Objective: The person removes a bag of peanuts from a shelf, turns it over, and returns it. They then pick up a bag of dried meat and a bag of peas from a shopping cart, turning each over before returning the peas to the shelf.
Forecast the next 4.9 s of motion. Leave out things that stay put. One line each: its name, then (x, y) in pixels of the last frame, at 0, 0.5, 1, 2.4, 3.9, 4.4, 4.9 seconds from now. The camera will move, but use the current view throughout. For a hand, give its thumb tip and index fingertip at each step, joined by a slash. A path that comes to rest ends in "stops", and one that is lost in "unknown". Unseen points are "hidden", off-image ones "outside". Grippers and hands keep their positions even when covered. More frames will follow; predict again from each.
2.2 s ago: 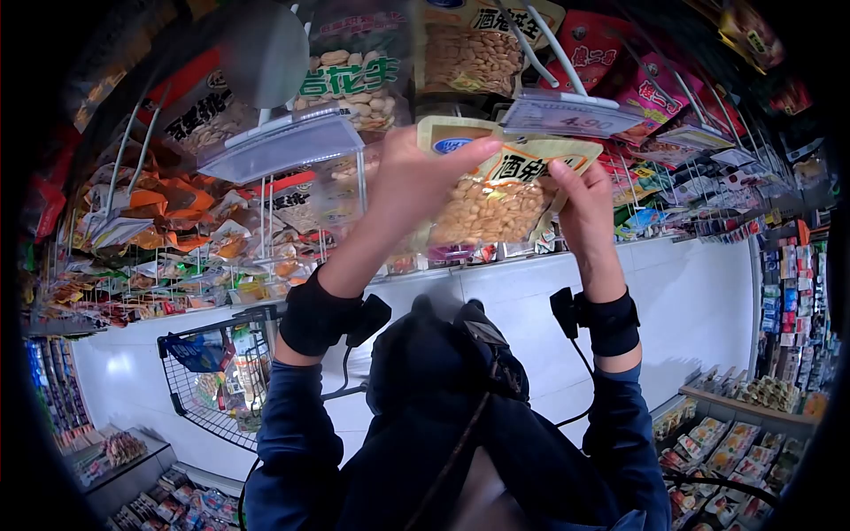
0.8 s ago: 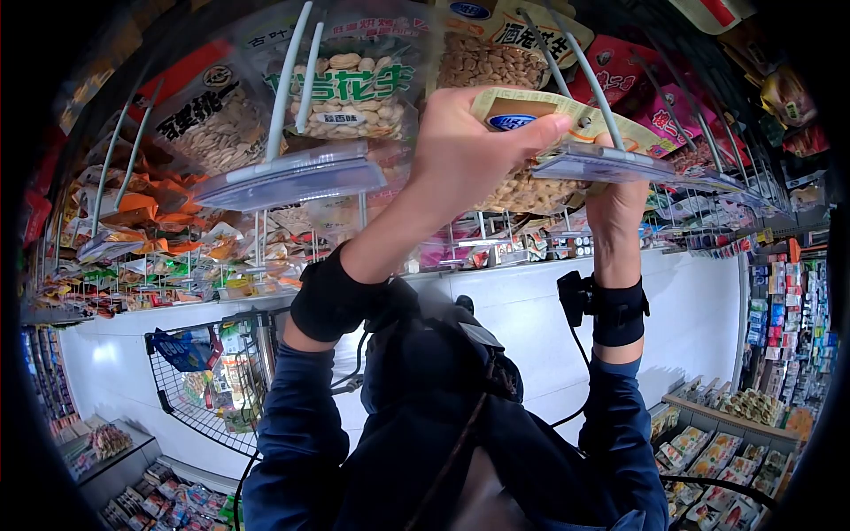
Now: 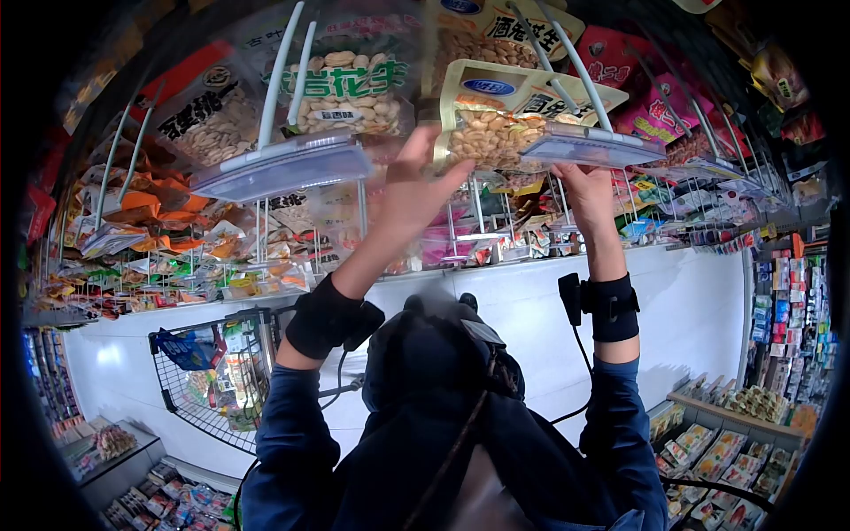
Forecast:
yellow bag of peanuts: (518, 117) (506, 94) (499, 81) (485, 84) stops
left hand: (465, 164)/(448, 135) (446, 167)/(440, 156) (440, 139)/(437, 129) (397, 209)/(385, 179) (372, 473)/(348, 465) outside outside
right hand: (556, 158)/(560, 145) (558, 153)/(556, 145) (548, 141)/(551, 127) (571, 204)/(540, 191) (499, 383)/(477, 382) (390, 490)/(381, 488) outside

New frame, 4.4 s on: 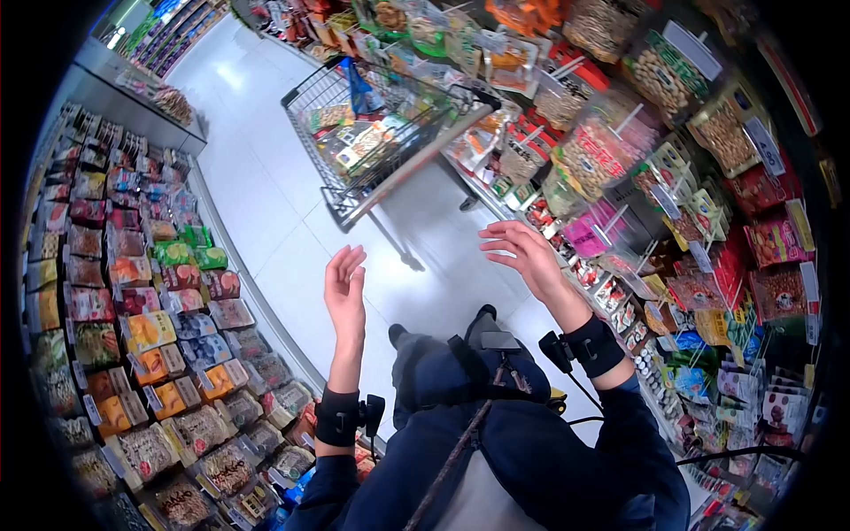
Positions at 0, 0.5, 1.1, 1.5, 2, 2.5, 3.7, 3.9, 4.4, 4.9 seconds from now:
red and silver bag of dried plum meat: hidden hidden hidden hidden (350, 139) (350, 139) (350, 139) (350, 117) (361, 135) (355, 109)
left hand: (360, 270)/(349, 248) (247, 304)/(244, 288) (229, 290)/(227, 274) (229, 223)/(231, 210) (243, 177)/(247, 168) (270, 127)/(276, 122) (351, 125)/(349, 131) (344, 99)/(345, 107) (354, 132)/(362, 130) (358, 108)/(358, 109)
right hand: (513, 230)/(494, 229) (322, 255)/(312, 257) (277, 244)/(272, 246) (280, 177)/(274, 180) (294, 147)/(289, 150) (310, 122)/(308, 124) (332, 116)/(329, 116) (335, 119)/(333, 120) (335, 121)/(333, 123) (329, 114)/(326, 115)

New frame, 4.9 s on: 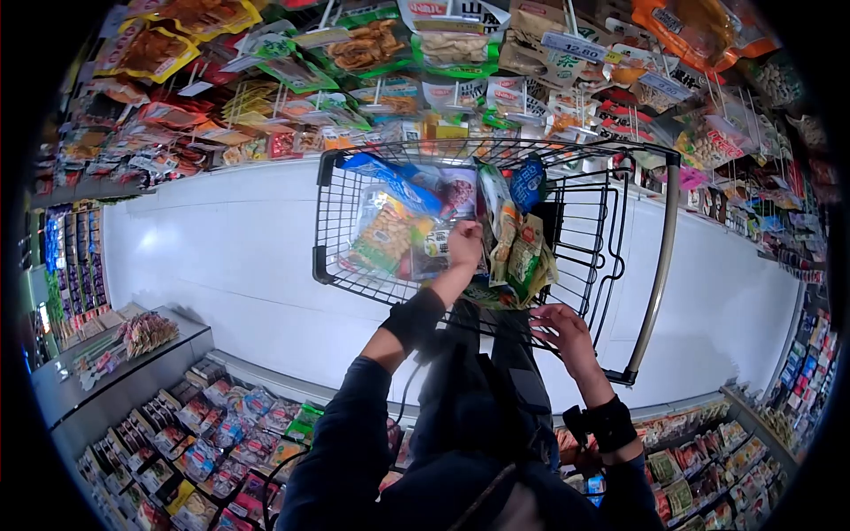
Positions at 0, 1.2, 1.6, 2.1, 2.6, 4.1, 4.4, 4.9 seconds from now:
red and silver bag of dried plum meat: (446, 219) (624, 373) (673, 374) (695, 382) (690, 391) (653, 406) (675, 413) (718, 414)
left hand: (476, 225)/(477, 227) (594, 372)/(592, 369) (641, 434)/(647, 405) (651, 453)/(663, 422) (644, 458)/(652, 427) (615, 469)/(628, 442) (645, 473)/(656, 453) (705, 455)/(711, 440)
right hand: (556, 314)/(542, 313) (682, 418)/(664, 389) (707, 419)/(694, 400) (715, 432)/(710, 410) (708, 443)/(704, 422) (662, 462)/(659, 441) (678, 462)/(675, 445) (719, 456)/(718, 441)

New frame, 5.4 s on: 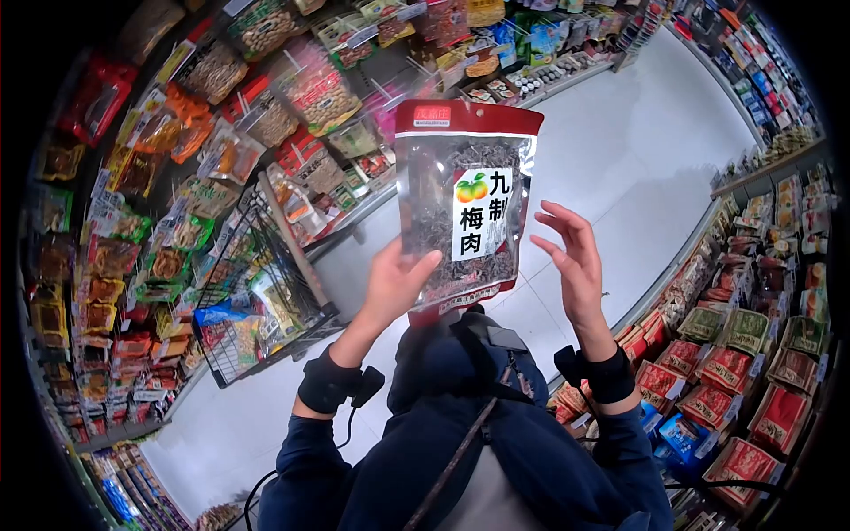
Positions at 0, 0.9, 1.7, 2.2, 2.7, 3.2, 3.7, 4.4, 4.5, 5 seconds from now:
red and silver bag of dried plum meat: (465, 206) (589, 79) (576, 45) (623, 31) (652, 34) (647, 25) (637, 5) outside outside outside
left hand: (435, 256)/(434, 233) (563, 116)/(576, 85) (535, 50)/(543, 47) (597, 33)/(600, 30) (635, 33)/(636, 31) (631, 21)/(631, 21) outside/(624, 1) outside outside outside
right hand: (559, 250)/(556, 206) (601, 98)/(591, 90) unknown

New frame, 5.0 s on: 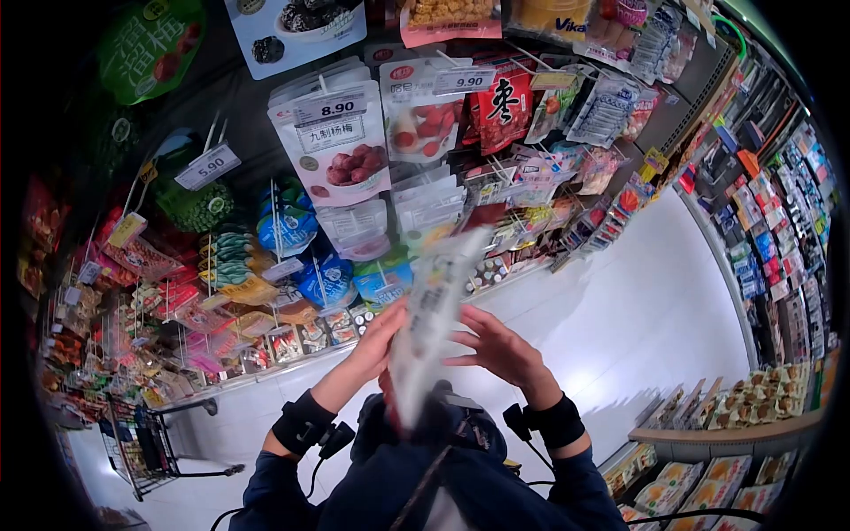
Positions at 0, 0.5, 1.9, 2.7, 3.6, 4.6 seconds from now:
red and silver bag of dried plum meat: (436, 319) (434, 305) (455, 404) (524, 487) (651, 421) (560, 310)
left hand: (406, 318)/(417, 300) (445, 327)/(492, 343) (420, 449)/(419, 420) (483, 523)/(482, 493) (636, 470)/(624, 444) (546, 354)/(531, 331)
right hand: (516, 329)/(460, 305) (507, 306)/(482, 292) (520, 383)/(490, 366) (592, 473)/(555, 441) (690, 394)/(664, 388) (590, 281)/(575, 274)

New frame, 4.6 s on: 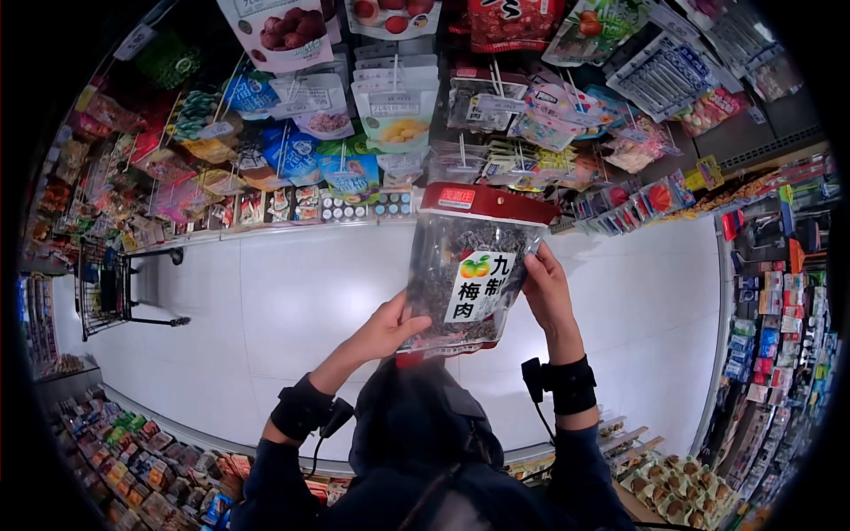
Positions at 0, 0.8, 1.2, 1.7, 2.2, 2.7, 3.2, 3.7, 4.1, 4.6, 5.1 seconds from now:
red and silver bag of dried plum meat: (471, 272) (459, 202) (469, 178) (483, 139) (490, 113) (491, 106) (491, 106) (487, 105) (484, 114) stops
left hand: (427, 320)/(426, 281) (419, 235)/(421, 226) (439, 191)/(437, 181) (459, 125)/(456, 123) (467, 103)/(465, 100) (470, 94)/(468, 92) (470, 93)/(468, 91) (468, 92)/(464, 89) (457, 127)/(450, 123) (449, 155)/(445, 152) (449, 148)/(446, 144)
right hand: (531, 254)/(519, 234) (511, 175)/(507, 177) (515, 166)/(512, 164) (520, 136)/(519, 137) (531, 111)/(530, 109) (533, 102)/(531, 103) (534, 103)/(532, 102) (529, 99)/(526, 99) (518, 115)/(516, 111) (509, 134)/(507, 133) (509, 132)/(509, 127)

